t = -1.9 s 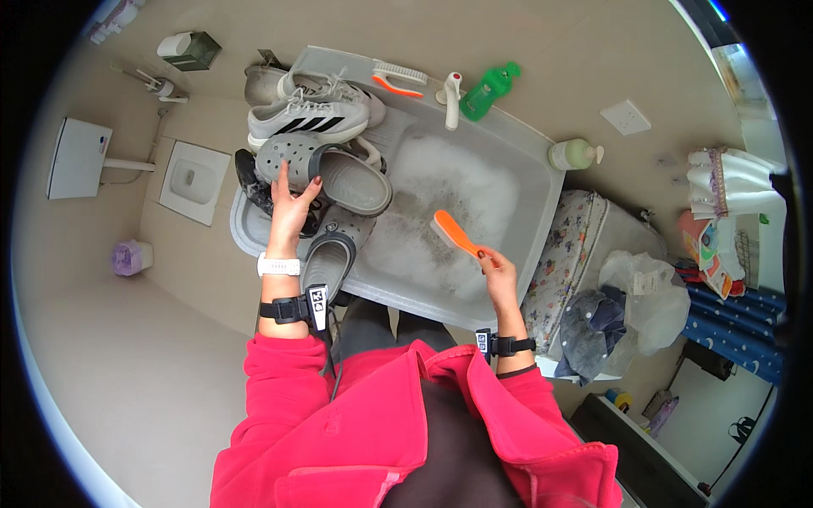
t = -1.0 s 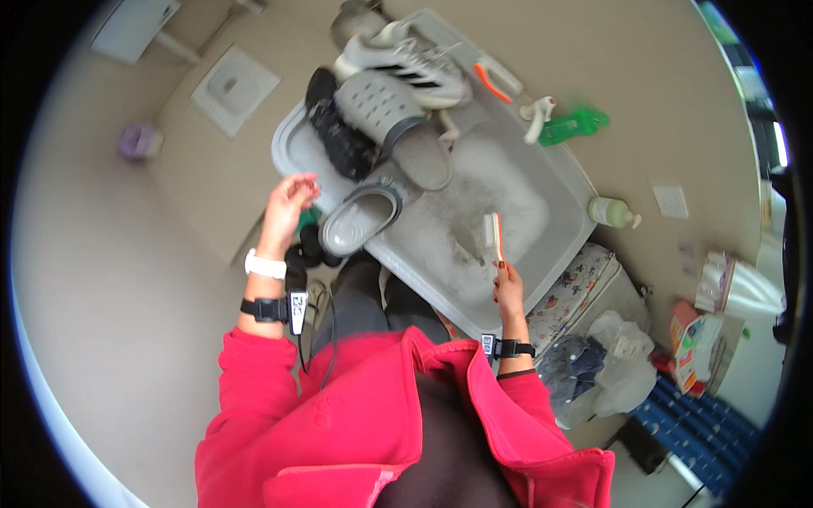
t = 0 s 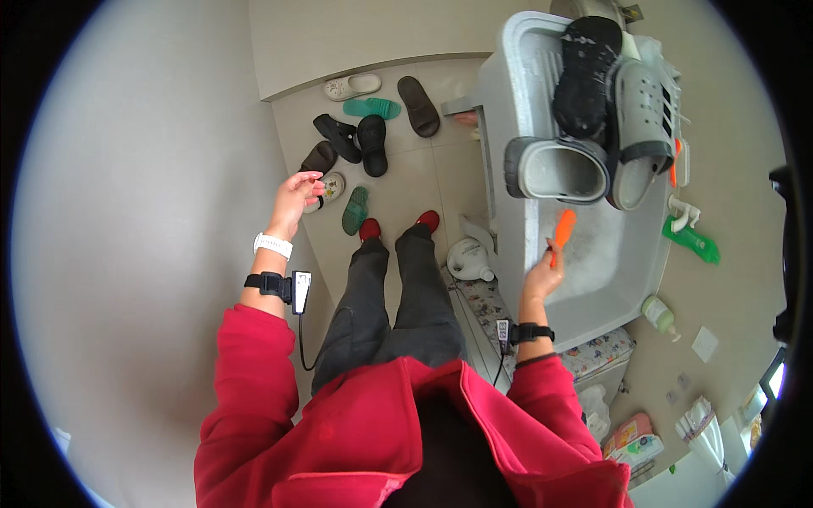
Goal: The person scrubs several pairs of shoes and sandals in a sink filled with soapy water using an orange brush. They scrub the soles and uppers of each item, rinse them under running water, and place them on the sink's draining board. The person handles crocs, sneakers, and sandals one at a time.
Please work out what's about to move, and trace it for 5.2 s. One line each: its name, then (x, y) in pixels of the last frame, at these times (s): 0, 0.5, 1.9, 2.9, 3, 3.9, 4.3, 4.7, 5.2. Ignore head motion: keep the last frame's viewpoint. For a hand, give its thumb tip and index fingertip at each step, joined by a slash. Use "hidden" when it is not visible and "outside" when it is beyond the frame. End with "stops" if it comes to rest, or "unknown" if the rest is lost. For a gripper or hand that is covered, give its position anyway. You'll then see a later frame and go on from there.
orange long-handled brush: (563, 234) hidden hidden (607, 352) (609, 350) (540, 244) hidden hidden hidden
black clog: (338, 137) (338, 137) (342, 148) (573, 280) (574, 270) (595, 223) stops
black clog: (372, 145) (372, 145) (375, 151) (594, 317) (595, 306) (599, 268) stops
brown slide sandal: (316, 163) (316, 163) (316, 163) (316, 163) (316, 163) (316, 163) (316, 163) (313, 169) (390, 146)
left hand: (311, 180)/(319, 176) (352, 198)/(355, 197) (361, 162)/(356, 155) (578, 298)/(573, 278) (585, 288)/(579, 269) (408, 239)/(407, 232) (310, 204)/(312, 203) (305, 168)/(292, 179) (403, 144)/(405, 117)
right hand: (551, 249)/(548, 242) (567, 276)/(564, 274) (577, 298)/(579, 291) (580, 360)/(587, 351) (584, 359)/(591, 350) (534, 266)/(532, 254) (552, 270)/(551, 261) (572, 283)/(572, 276) (568, 282)/(569, 276)

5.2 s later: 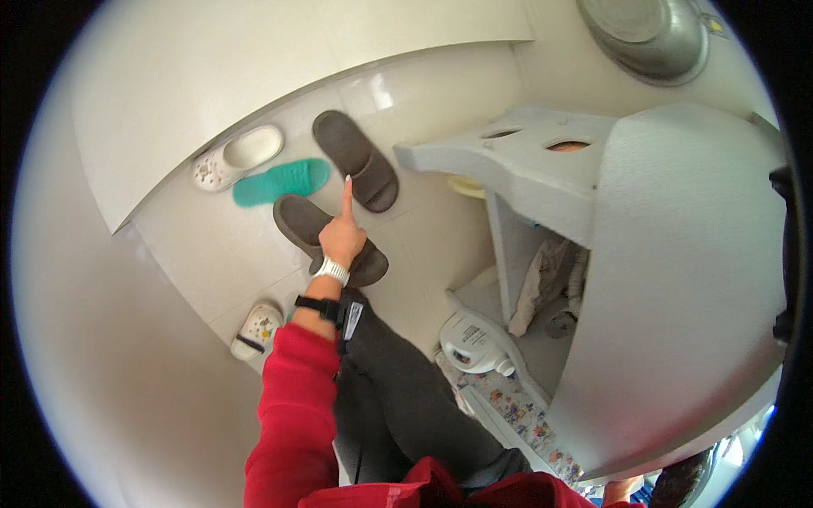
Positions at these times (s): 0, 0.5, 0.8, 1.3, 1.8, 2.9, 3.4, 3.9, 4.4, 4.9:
orange long-handled brush: hidden hidden (624, 382) (634, 436) (600, 422) (582, 397) (586, 392) (578, 392) (591, 409) (593, 409)
brown slide sandal: (329, 239) (341, 316) outside outside (682, 321) stops
brown slide sandal: (356, 160) (333, 260) hidden (697, 485) (643, 421) (614, 388) (584, 380) (578, 377) (591, 390) (611, 419)
left hand: (350, 230)/(340, 183) (330, 277)/(326, 271) unknown
right hand: (632, 407)/(631, 394) (620, 417)/(622, 405) (604, 403)/(609, 392) (619, 453)/(625, 442) (596, 441)/(592, 424) (584, 406)/(583, 402) (589, 397)/(590, 392) (581, 398)/(582, 388) (589, 428)/(585, 416) (589, 427)/(587, 409)

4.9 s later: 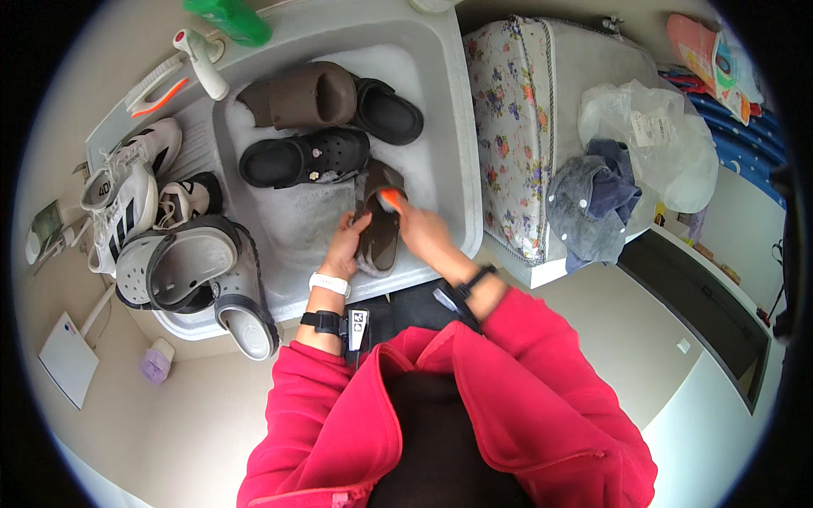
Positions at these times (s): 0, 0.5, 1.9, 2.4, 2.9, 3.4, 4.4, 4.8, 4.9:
orange long-handled brush: (394, 201) (412, 208) (376, 155) (361, 176) (412, 179) (355, 208) (415, 183) (413, 189) (419, 180)
brown slide sandal: (379, 216) (400, 227) (329, 239) (319, 252) (347, 241) (334, 237) (362, 203) (359, 214) (357, 213)
left hand: (367, 214)/(367, 212) (389, 234)/(383, 224) (311, 259)/(299, 233) (301, 271)/(286, 239) (327, 253)/(327, 226) (349, 240)/(335, 215) (378, 198)/(368, 186) (370, 188)/(368, 190) (358, 179)/(360, 183)
right hand: (402, 219)/(396, 202) (415, 218)/(411, 194) (401, 150)/(396, 146) (372, 157)/(371, 157) (415, 202)/(416, 198) (385, 219)/(377, 212) (422, 201)/(421, 199) (401, 206)/(411, 199) (401, 198)/(414, 186)

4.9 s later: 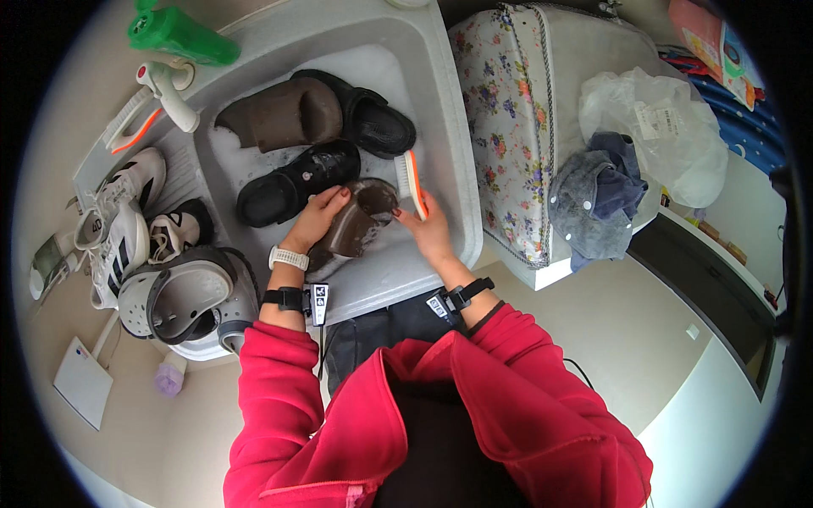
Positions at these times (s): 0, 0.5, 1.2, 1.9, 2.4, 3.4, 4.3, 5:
orange long-handled brush: (413, 185) (430, 136) (396, 208) (340, 198) (333, 169) (344, 141) (381, 207) (335, 177)
brown slide sandal: (352, 225) (344, 183) (268, 194) (255, 175) (241, 179) (248, 184) (257, 172) (255, 179)
left hand: (349, 191)/(353, 193) (303, 205)/(295, 190) (325, 200)/(317, 182) (312, 194)/(306, 178) (309, 195)/(300, 174) (309, 204)/(300, 183) (300, 182)/(292, 164) (295, 199)/(292, 184)
right hand: (396, 206)/(408, 192) (400, 159)/(407, 159) (391, 210)/(393, 213) (350, 211)/(346, 175) (343, 204)/(341, 165) (350, 192)/(352, 143) (386, 210)/(383, 193) (343, 205)/(337, 173)

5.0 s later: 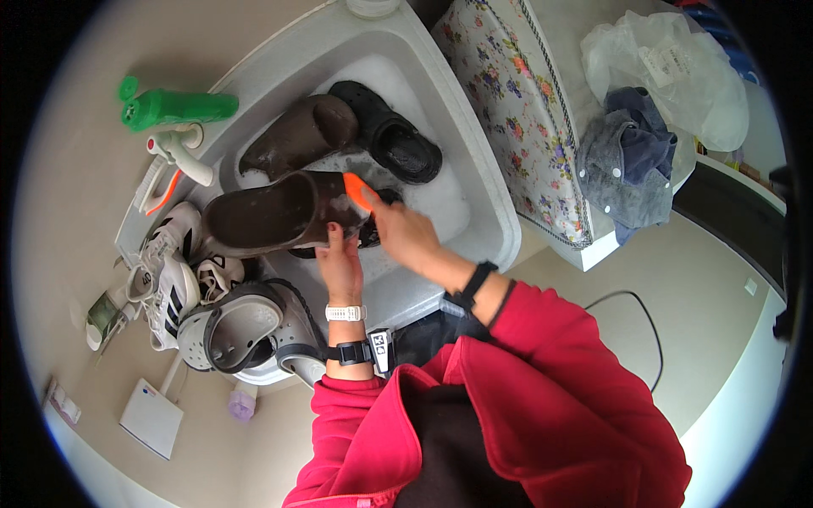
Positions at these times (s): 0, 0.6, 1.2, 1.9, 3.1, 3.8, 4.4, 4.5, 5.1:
orange long-handled brush: (362, 194) (412, 145) (391, 88) (401, 140) (359, 131) (373, 113) (365, 102) (355, 110) (346, 113)
brown slide sandal: (299, 136) (299, 136) (299, 136) (303, 152) (296, 154) (296, 154) (317, 149) stops
brown slide sandal: (285, 213) (308, 208) (327, 200) (278, 227) stops
left hand: (328, 223)/(324, 209) (339, 202)/(327, 193) (369, 200)/(338, 190) (334, 162)/(307, 151) (337, 166)/(313, 142) (331, 151)/(316, 137) (331, 160)/(319, 145) stops
right hand: (376, 220)/(364, 190) (415, 168)/(422, 140) (406, 126)/(406, 95) (425, 157)/(418, 138) (371, 108)/(365, 108) (388, 109)/(382, 107) (378, 117)/(371, 108) (368, 124)/(360, 114) (349, 139)/(338, 122)

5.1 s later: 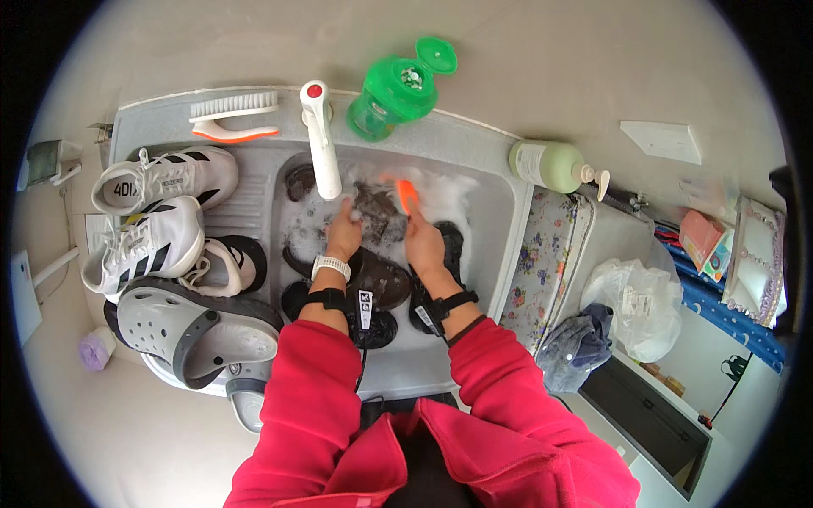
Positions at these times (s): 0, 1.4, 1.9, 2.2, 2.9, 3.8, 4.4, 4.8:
orange long-handled brush: (408, 197) (386, 193) (348, 200) (359, 207) (382, 237) (341, 205) (364, 222) (380, 231)
brown slide sandal: (349, 203) (337, 193) (341, 217) (346, 225) (346, 239) stops
left hand: (354, 221)/(348, 195) (364, 217)/(363, 199) (363, 230)/(359, 220) (361, 239)/(352, 226) (335, 235)/(315, 227) stops
right hand: (394, 219)/(394, 197) (399, 219)/(396, 200) (381, 222)/(373, 198) (393, 227)/(387, 210) (381, 245)/(378, 229) (368, 226)/(365, 214) (370, 240)/(369, 222) (387, 248)/(382, 226)

